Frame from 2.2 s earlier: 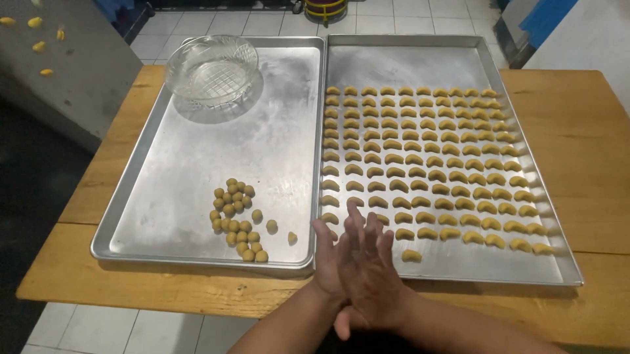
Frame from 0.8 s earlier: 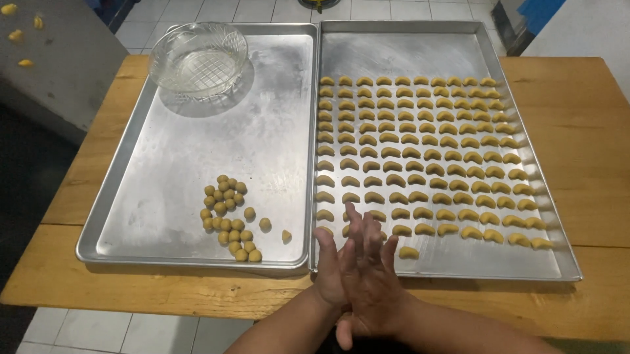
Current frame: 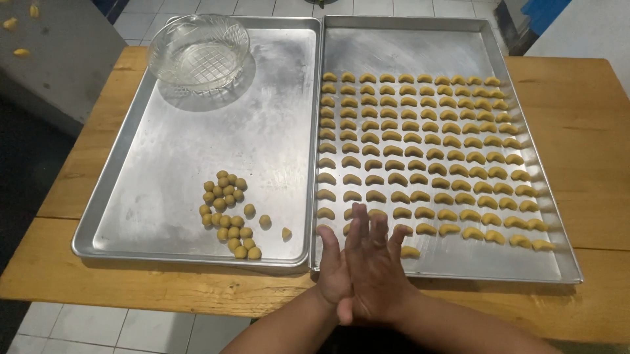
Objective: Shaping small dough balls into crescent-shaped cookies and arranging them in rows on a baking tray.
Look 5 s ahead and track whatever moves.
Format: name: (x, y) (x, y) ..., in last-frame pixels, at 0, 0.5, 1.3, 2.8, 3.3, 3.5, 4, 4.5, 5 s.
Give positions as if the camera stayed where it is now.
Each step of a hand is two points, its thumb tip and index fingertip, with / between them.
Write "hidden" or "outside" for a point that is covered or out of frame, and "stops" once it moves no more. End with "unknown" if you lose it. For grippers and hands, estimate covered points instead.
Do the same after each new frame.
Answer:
yellow cookie dough piece: hidden (355, 259) hidden (324, 240) (326, 239) (327, 242) (326, 246) stops
yellow cookie dough piece: (265, 221) (265, 221) (265, 221) (265, 221) (265, 221) (265, 221) (265, 221) (265, 221) (285, 236)
left hand: (320, 230)/(365, 206) (312, 219)/(363, 197) (362, 251)/(347, 204) (325, 253)/(321, 240) (315, 243)/(315, 247) (313, 246)/(315, 247) (322, 255)/(316, 248) (237, 215)/(224, 211) (199, 212)/(196, 208)
right hand: (345, 259)/(380, 188) (358, 275)/(358, 248) (367, 267)/(363, 256) (370, 252)/(368, 224) (376, 240)/(376, 219) (375, 242)/(374, 220) (375, 240)/(376, 221) (340, 240)/(336, 224) (266, 225)/(261, 219)

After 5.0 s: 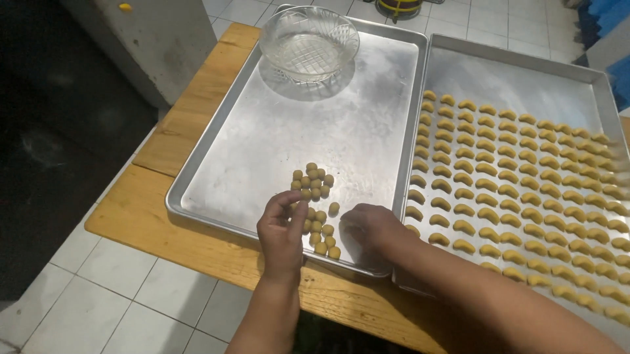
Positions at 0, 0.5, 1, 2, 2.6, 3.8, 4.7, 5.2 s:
yellow cookie dough piece: (367, 244) (386, 265) hidden hidden hidden hidden (469, 295) (494, 317)
left hand: (306, 201)/(302, 197) (362, 218)/(408, 215) (465, 251)/(523, 251) (474, 248)/(518, 236) (457, 244)/(506, 235) (466, 251)/(506, 234) (449, 237)/(511, 240) (519, 273)/(525, 239)
right hand: (349, 228)/(343, 221) (408, 260)/(390, 240) (474, 258)/(541, 240) (545, 306)/(576, 233) outside/(536, 278) (540, 290)/(566, 228) (599, 312)/(559, 222) (513, 331)/(522, 314)

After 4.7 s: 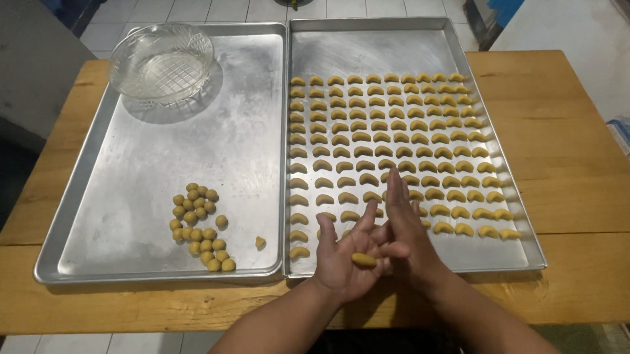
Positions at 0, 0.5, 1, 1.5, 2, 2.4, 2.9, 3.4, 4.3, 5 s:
yellow cookie dough piece: (364, 260) (385, 274) (416, 262) (406, 251) (407, 252) hidden hidden hidden hidden hidden
yellow cookie dough piece: (222, 221) (222, 221) (222, 221) (222, 221) (222, 221) (222, 221) (222, 222) (224, 263) hidden hidden
left hand: (316, 215)/(376, 200) (351, 234)/(375, 197) (394, 246)/(383, 210) (346, 229)/(327, 196) (303, 230)/(290, 197) (181, 229)/(177, 209) (172, 238)/(170, 219) (201, 230)/(230, 198) (325, 227)/(374, 203) (317, 234)/(364, 198)
right hand: (407, 250)/(391, 174) (381, 284)/(382, 267) (412, 268)/(412, 257) (408, 256)/(410, 249) (408, 258)/(414, 249) (351, 258)/(356, 242) (240, 228)/(226, 220) (233, 270)/(232, 256) (380, 267)/(398, 188) (348, 226)/(396, 184)

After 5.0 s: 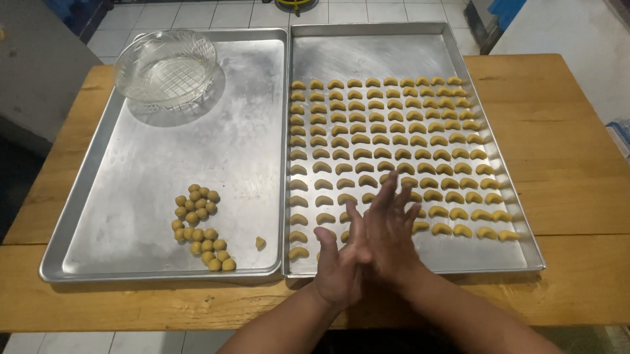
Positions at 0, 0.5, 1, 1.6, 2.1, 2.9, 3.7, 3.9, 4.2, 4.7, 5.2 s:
yellow cookie dough piece: hidden hidden hidden (369, 260) (397, 254) (429, 246) hidden hidden hidden hidden hidden
yellow cookie dough piece: (214, 197) (214, 197) (214, 197) (214, 197) (214, 197) (214, 197) (214, 197) (214, 197) (214, 197) (208, 194) (234, 251)
left hand: (311, 231)/(359, 197) (318, 230)/(371, 207) (316, 228)/(373, 205) (320, 220)/(371, 198) (398, 249)/(387, 213) (361, 222)/(353, 197) (329, 223)/(325, 197) (296, 226)/(299, 201) (184, 235)/(183, 212) (163, 237)/(166, 218) (208, 223)/(234, 200)
right hand: (344, 225)/(390, 183) (343, 318)/(358, 220) (347, 285)/(373, 202) (370, 268)/(368, 251) (405, 277)/(400, 268) (421, 260)/(422, 244) (381, 257)/(389, 255) (381, 258)/(389, 254) (325, 238)/(321, 224) (200, 196)/(212, 203) (224, 267)/(214, 253)

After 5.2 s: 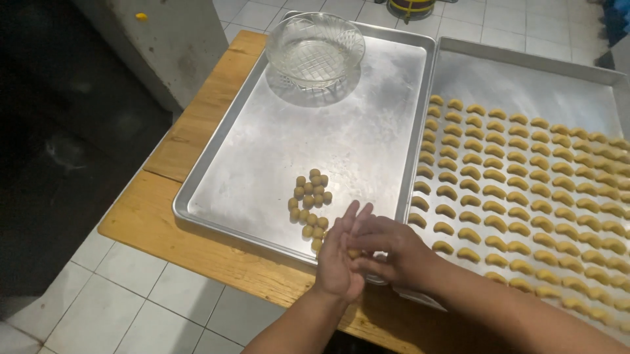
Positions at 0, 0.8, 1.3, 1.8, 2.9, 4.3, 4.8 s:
yellow cookie dough piece: (354, 253) hidden hidden hidden (527, 323) (574, 333) (582, 335)
left hand: (343, 218)/(360, 201) (448, 250)/(545, 259) (494, 284)/(553, 264) (467, 271)/(511, 249) (470, 255)/(533, 254) (562, 299)/(537, 262) (478, 266)/(477, 238)
right hand: (348, 267)/(343, 250) (465, 297)/(498, 260) (490, 263)/(579, 272) outside/(538, 272) (525, 343)/(544, 320) (574, 340)/(573, 328) (539, 332)/(540, 311)

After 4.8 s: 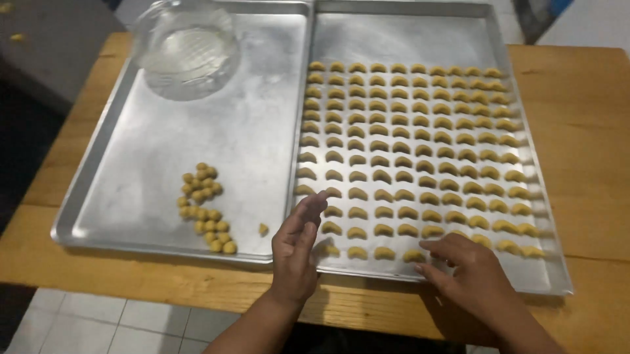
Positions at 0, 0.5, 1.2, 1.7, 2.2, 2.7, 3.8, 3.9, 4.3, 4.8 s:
yellow cookie dough piece: (229, 248) (229, 248) (227, 240) hidden hidden hidden hidden hidden hidden (385, 266)
left hand: (312, 224)/(320, 196) (167, 223)/(174, 205) (185, 223)/(198, 195) (259, 207)/(315, 192) (306, 225)/(382, 203) (322, 235)/(381, 214) (321, 229)/(379, 216) (316, 234)/(392, 204) (318, 226)/(388, 200) (342, 219)/(389, 195)
right hand: (419, 268)/(420, 248) (286, 251)/(270, 244) (231, 248)/(231, 236) (272, 318)/(262, 228) (352, 268)/(377, 195) (342, 269)/(366, 214) (338, 331)/(361, 230) (347, 287)/(385, 209) (352, 272)/(387, 197) (391, 274)/(390, 258)

